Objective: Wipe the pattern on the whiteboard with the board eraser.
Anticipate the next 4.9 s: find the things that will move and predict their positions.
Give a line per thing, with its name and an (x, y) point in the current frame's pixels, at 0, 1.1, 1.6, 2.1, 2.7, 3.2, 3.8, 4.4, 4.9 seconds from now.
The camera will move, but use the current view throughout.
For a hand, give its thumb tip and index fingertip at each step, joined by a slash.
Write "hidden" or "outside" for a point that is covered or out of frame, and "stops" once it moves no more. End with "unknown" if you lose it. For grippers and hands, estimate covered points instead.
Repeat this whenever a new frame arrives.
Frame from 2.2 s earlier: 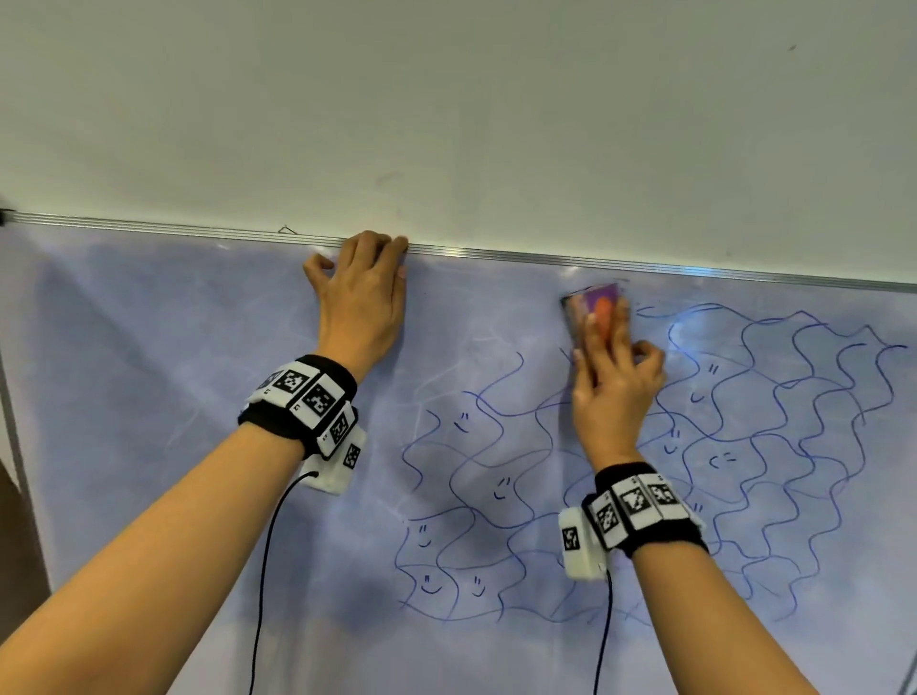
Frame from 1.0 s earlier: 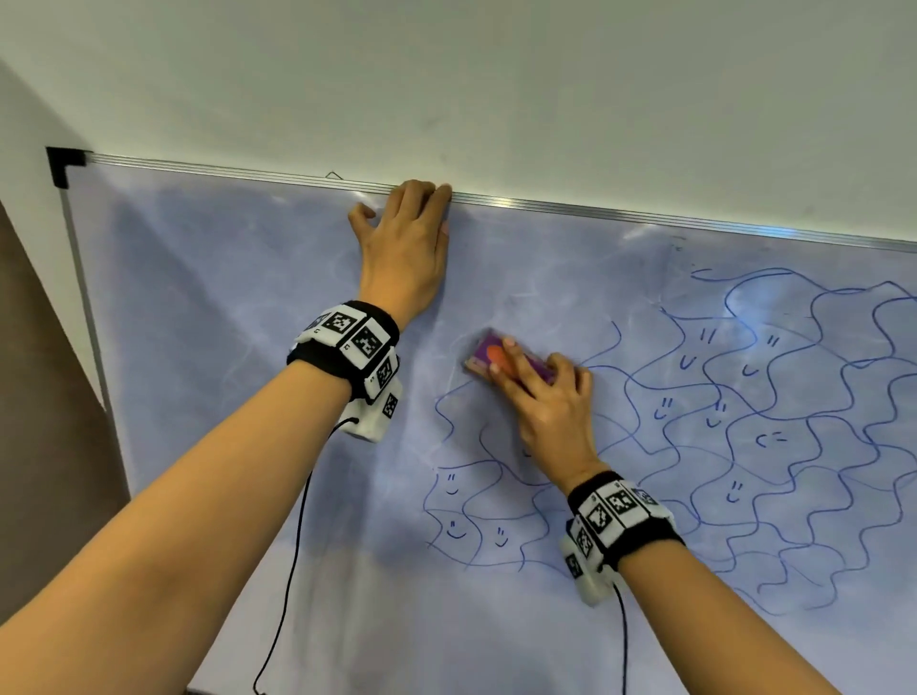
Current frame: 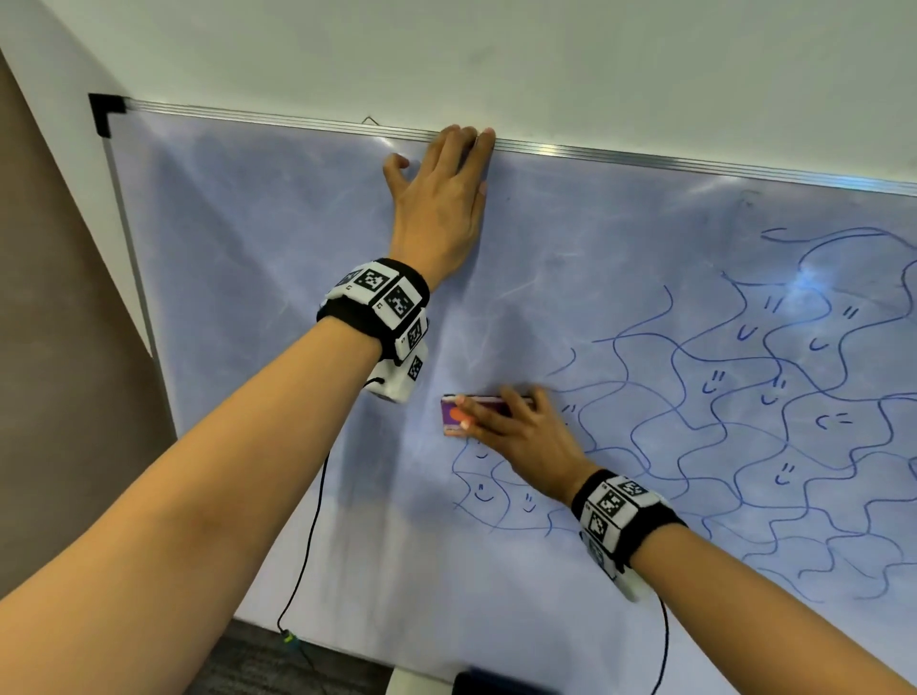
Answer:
purple and orange board eraser: (481, 416) (479, 516) (507, 543) (517, 524) (569, 377) (683, 325) (783, 294) (837, 262) (883, 269)
left hand: (469, 183)/(481, 135) (472, 182)/(477, 131) (471, 186)/(476, 131) (475, 183)/(478, 132) (480, 180)/(481, 136) (491, 180)/(483, 139) (566, 171)/(560, 157) (562, 158)/(555, 164) (614, 169)/(605, 172)
right hand: (510, 437)/(460, 415) (513, 545)/(471, 525) (546, 578)/(508, 558) (549, 558)/(504, 537) (585, 400)/(558, 371) (666, 352)/(683, 314) (741, 311)/(775, 276) (788, 280)/(852, 242) (837, 288)/(892, 252)

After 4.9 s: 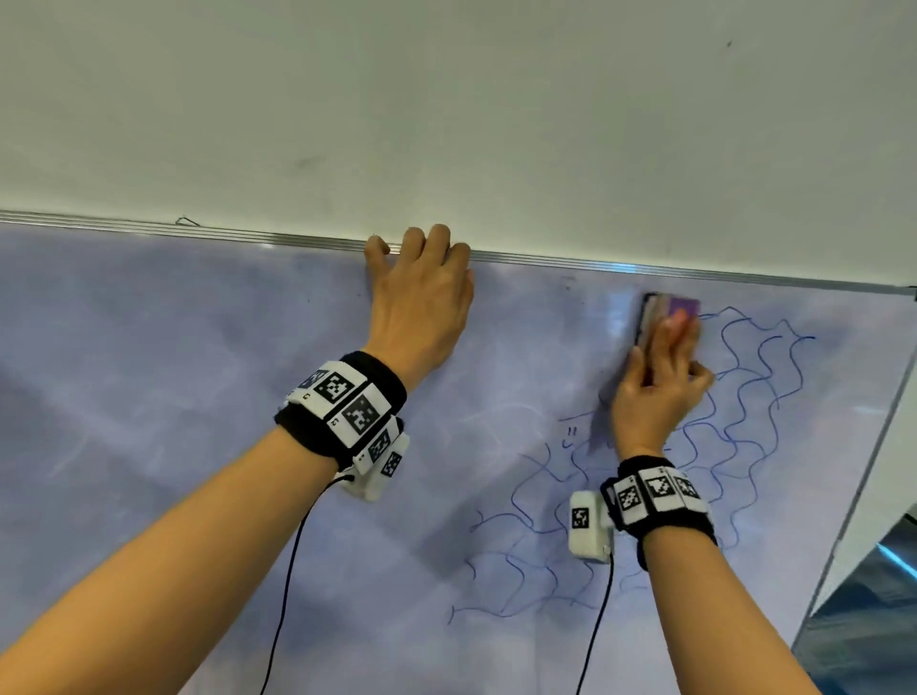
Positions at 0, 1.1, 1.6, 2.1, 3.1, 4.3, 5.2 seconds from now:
purple and orange board eraser: (665, 331) (795, 350) (768, 367) (778, 402) (691, 378) (671, 395) (765, 434)
left hand: (455, 267)/(448, 267) (508, 265)/(500, 262) (508, 261)/(497, 262) (512, 265)/(500, 263) (514, 275)/(505, 265) (511, 284)/(506, 265) (511, 285)/(507, 263)
right hand: (640, 347)/(668, 318) (768, 359)/(797, 337) (744, 376)/(772, 355) (750, 405)/(788, 390) (663, 394)/(687, 365) (650, 417)/(666, 383) (738, 437)/(769, 426)

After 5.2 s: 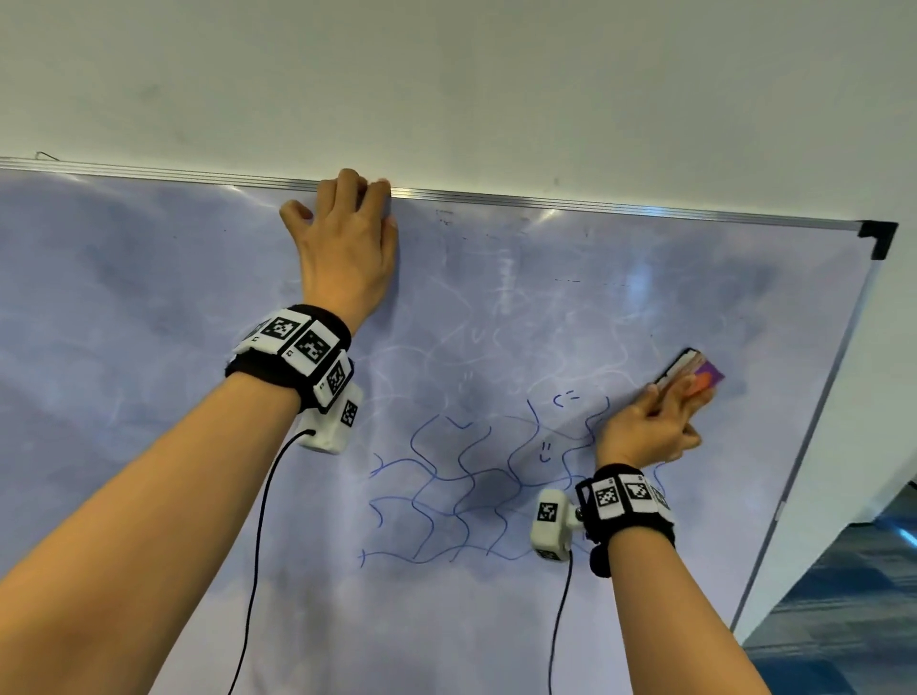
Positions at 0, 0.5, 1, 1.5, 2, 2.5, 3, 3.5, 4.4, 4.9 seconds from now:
purple and orange board eraser: (683, 383) (665, 384) (657, 387) (635, 455) (642, 510) (625, 543) (592, 549) (681, 427) (602, 391) (512, 428)
left hand: (377, 218)/(378, 197) (381, 219)/(378, 194) (386, 221)/(376, 194) (395, 226)/(377, 195) (392, 226)/(377, 194) (391, 227)/(375, 195) (391, 227)/(375, 197) (394, 225)/(375, 197) (390, 222)/(374, 201) (379, 221)/(374, 194)
right hand: (655, 386)/(689, 375) (636, 389)/(668, 376) (630, 397)/(658, 381) (619, 455)/(652, 448) (631, 509)/(659, 504) (623, 532)/(630, 539) (576, 540)/(605, 542) (661, 438)/(688, 416) (595, 422)/(592, 384) (538, 455)/(500, 427)

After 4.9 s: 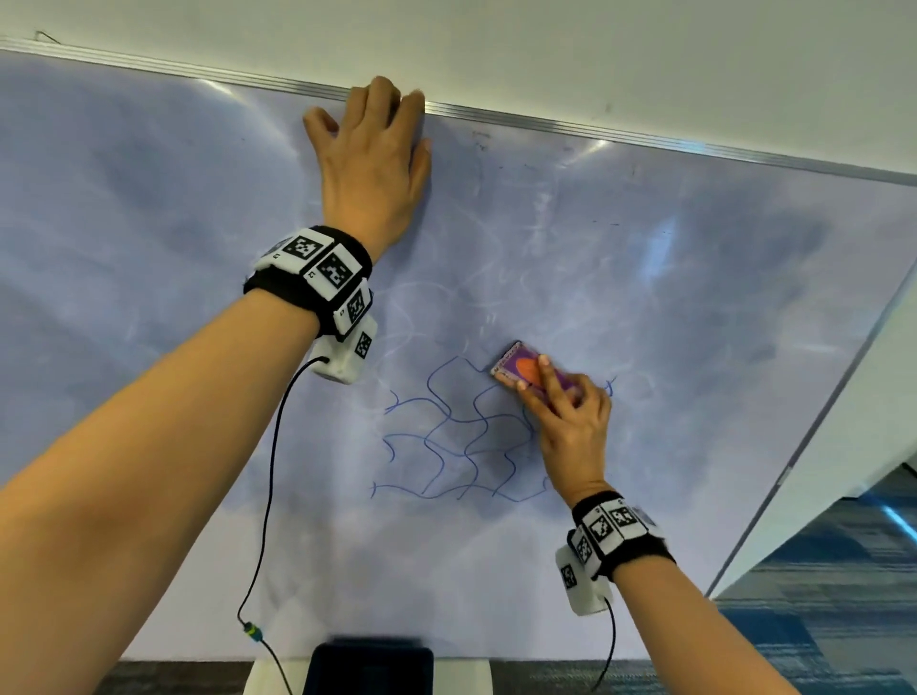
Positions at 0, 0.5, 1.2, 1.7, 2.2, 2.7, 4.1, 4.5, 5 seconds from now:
purple and orange board eraser: (532, 375) (450, 433) (397, 451) (408, 510) (414, 500) (441, 456) (484, 401) (654, 391) (528, 385)
right hand: (556, 404)/(520, 374) (469, 450)/(435, 440) (426, 462)/(384, 457) (449, 535)/(424, 526) (454, 528)/(424, 517) (469, 470)/(433, 462) (502, 413)/(483, 398) (623, 403)/(654, 389) (507, 403)/(524, 377)

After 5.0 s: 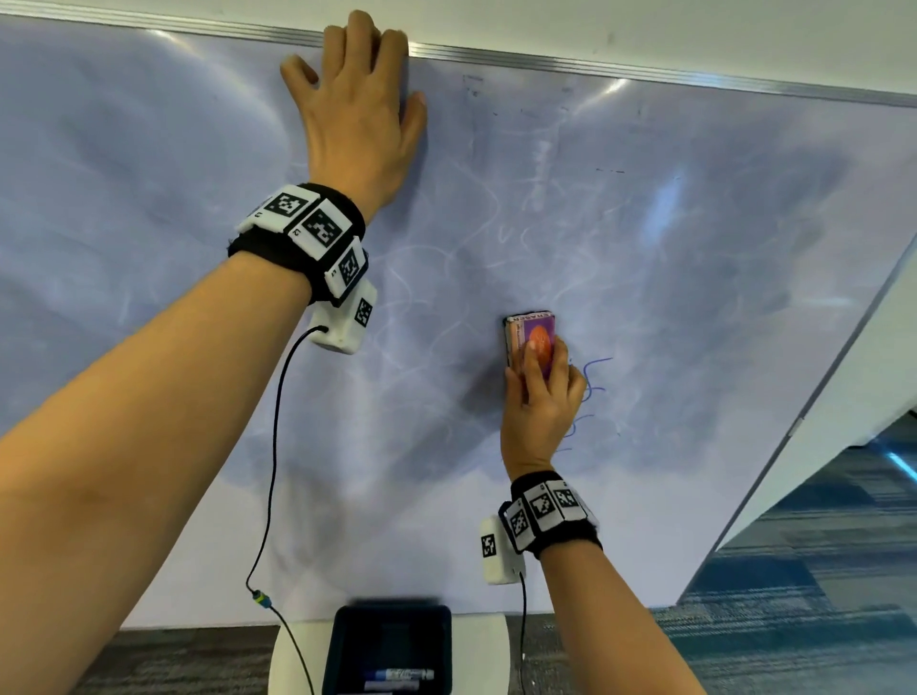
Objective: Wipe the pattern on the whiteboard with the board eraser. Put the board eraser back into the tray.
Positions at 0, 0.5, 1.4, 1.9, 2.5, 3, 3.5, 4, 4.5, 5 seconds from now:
purple and orange board eraser: (532, 348) (596, 402) (562, 457) (510, 437) (540, 438) (539, 392) (650, 341) (546, 176) (445, 310) (403, 615)
left hand: (406, 94)/(388, 59) (404, 96)/(387, 55) (403, 99)/(386, 56) (402, 99)/(388, 54) (399, 100)/(382, 55) (405, 100)/(386, 55) (403, 98)/(386, 54) (393, 91)/(387, 60) (373, 228)/(367, 175) (274, 559)/(286, 555)
right hand: (511, 367)/(527, 340) (604, 390)/(599, 411) (565, 444)/(602, 454) (504, 428)/(549, 431) (547, 426)/(584, 434) (514, 395)/(562, 374) (629, 340)/(679, 320) (506, 214)/(541, 149) (447, 351)/(462, 296) (426, 654)/(414, 618)

